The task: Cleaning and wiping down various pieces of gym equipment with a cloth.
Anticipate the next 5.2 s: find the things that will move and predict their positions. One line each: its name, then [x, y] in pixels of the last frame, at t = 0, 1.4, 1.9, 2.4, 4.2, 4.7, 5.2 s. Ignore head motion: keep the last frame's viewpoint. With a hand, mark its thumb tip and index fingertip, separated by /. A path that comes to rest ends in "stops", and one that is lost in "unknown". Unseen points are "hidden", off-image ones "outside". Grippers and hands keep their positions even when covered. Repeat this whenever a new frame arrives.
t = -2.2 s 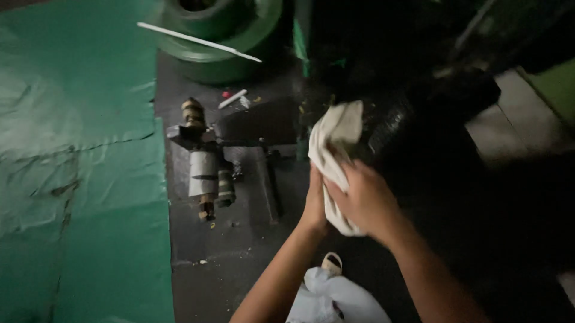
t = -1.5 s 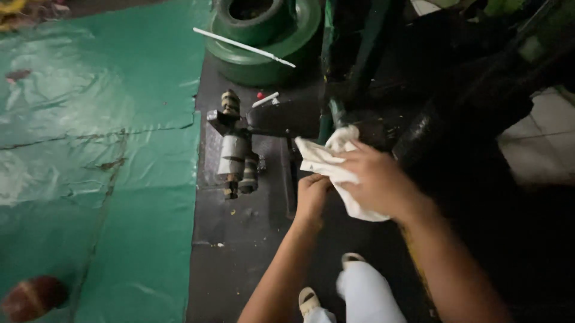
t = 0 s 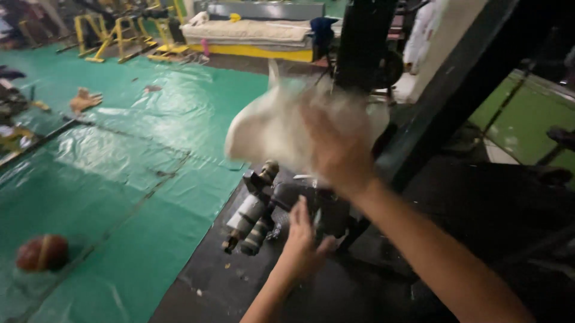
white cloth: [283, 121] [341, 1] [337, 38] outside [326, 266] [268, 231] [293, 217]
left hand: [329, 240]/[303, 201] [317, 62]/[306, 32] [322, 94]/[306, 65] [333, 76]/[320, 39] [327, 260]/[327, 256] [292, 251]/[276, 235] [301, 241]/[298, 213]
right hand: [307, 146]/[305, 120] [313, 58]/[309, 23] [317, 75]/[320, 29] [319, 27]/outside [348, 259]/[344, 261] unknown

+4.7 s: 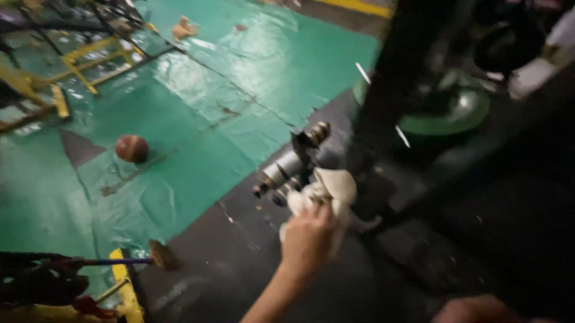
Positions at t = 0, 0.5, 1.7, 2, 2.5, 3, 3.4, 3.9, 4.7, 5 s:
white cloth: [322, 202] [353, 199] outside outside [407, 223] [287, 271] [249, 226] [246, 186] [269, 175] [275, 170]
left hand: [340, 230]/[328, 209] [353, 225]/[360, 196] outside outside [398, 229]/[394, 230] [283, 250]/[289, 259] [232, 222]/[240, 217] [225, 181]/[222, 177] [245, 167]/[247, 162] [257, 168]/[261, 167]

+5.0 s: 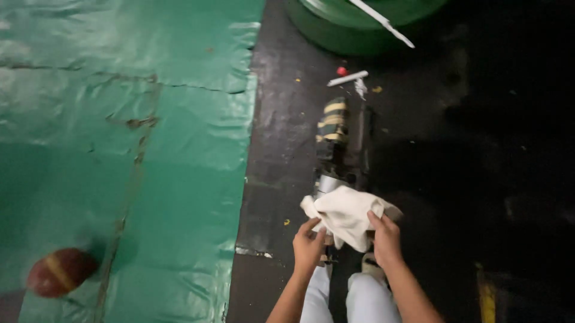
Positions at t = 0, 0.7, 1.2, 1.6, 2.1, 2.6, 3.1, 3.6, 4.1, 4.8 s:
white cloth: [349, 214] [422, 145] [474, 140] [426, 138] [455, 157] [478, 151] [465, 150] [435, 134] [454, 140] [443, 139]
left hand: [324, 230]/[320, 220] [384, 140]/[384, 135] [404, 129]/[398, 116] [400, 130]/[394, 113] [400, 130]/[391, 122] [403, 131]/[397, 125] [404, 129]/[400, 123] [406, 125]/[399, 116] stops
right hand: [372, 214]/[371, 208] [429, 143]/[462, 135] [458, 142]/[475, 134] [415, 147]/[425, 126] [433, 156]/[454, 150] [478, 141]/[489, 143] [452, 151]/[461, 143] [417, 141]/[426, 129] [441, 137]/[454, 129] [426, 141]/[440, 130]

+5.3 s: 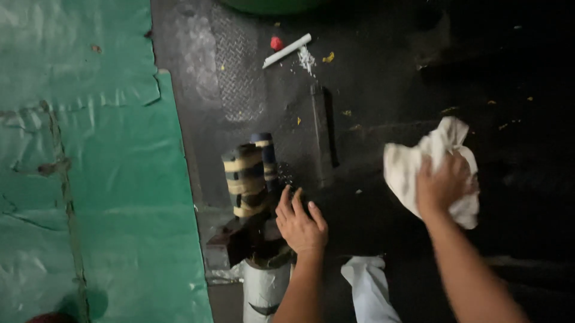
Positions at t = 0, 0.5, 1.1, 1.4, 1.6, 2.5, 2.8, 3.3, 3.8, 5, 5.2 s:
white cloth: [433, 172] [370, 190] [323, 240] [165, 297] [223, 199] [259, 208] [240, 195] [260, 206] [256, 212] [238, 221] [258, 217]
left hand: [311, 204]/[299, 189] [311, 203]/[287, 189] [316, 254]/[295, 218] [167, 305]/[178, 284] [227, 207]/[222, 194] [246, 188]/[249, 185] [241, 194]/[244, 184] [249, 182]/[252, 178] [240, 196]/[247, 198] [236, 218]/[244, 217] [239, 200]/[251, 199]
right hand: [405, 167]/[418, 160] [342, 198]/[353, 179] [351, 247]/[341, 241] [275, 217]/[269, 205] [247, 166]/[228, 158] [238, 178]/[234, 174] [244, 180]/[236, 176] [243, 177]/[234, 173] [245, 187]/[237, 179] [253, 184]/[247, 164] [251, 183]/[244, 169]

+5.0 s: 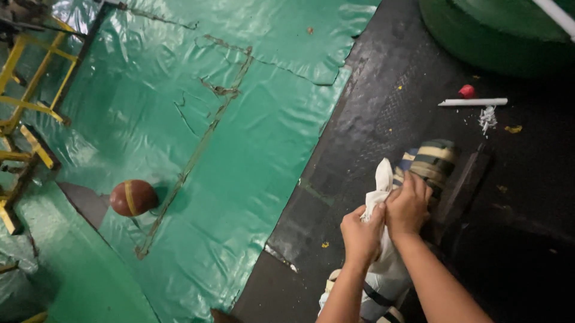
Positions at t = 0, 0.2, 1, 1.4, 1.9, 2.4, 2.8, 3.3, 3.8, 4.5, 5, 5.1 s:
white cloth: [380, 206] [383, 217] [334, 263] [298, 298] outside [436, 294] [454, 215] [510, 247] stops
silver taped foam roller pad: [382, 283] [382, 283] [382, 283] [382, 283] [377, 320] outside outside outside outside outside outside outside
left hand: [381, 203]/[380, 208] [376, 195]/[381, 201] [324, 260]/[321, 251] [294, 285]/[293, 279] [314, 303]/[310, 300] [423, 282]/[409, 256] [459, 237]/[462, 201] outside/[391, 285] outside/[270, 278] outside/[286, 307] outside outside/[283, 319]
right hand: [399, 189]/[405, 172] [400, 187]/[400, 174] [405, 183]/[401, 174] [408, 238]/[457, 237] outside/[413, 317] outside outside outside outside unknown

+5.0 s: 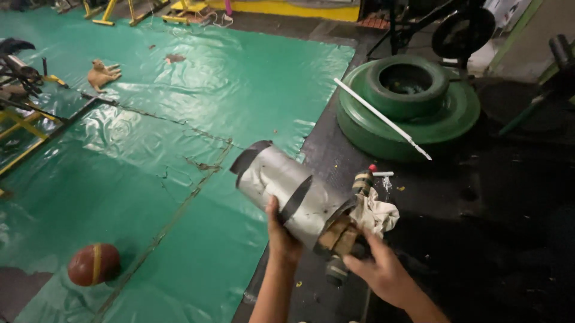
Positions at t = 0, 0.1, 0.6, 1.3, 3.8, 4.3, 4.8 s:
silver taped foam roller pad: [290, 195] [286, 198] [314, 194] [346, 222] [390, 246] [387, 243] [390, 239]
left hand: [271, 200]/[295, 190] [267, 200]/[290, 190] [303, 210]/[300, 193] [346, 253]/[307, 196] unknown
right hand: [349, 256]/[358, 231] [353, 256]/[359, 230] [363, 249]/[358, 242] [412, 235]/[410, 223] [407, 272]/[432, 254] [418, 272]/[435, 256] [429, 278]/[444, 256]

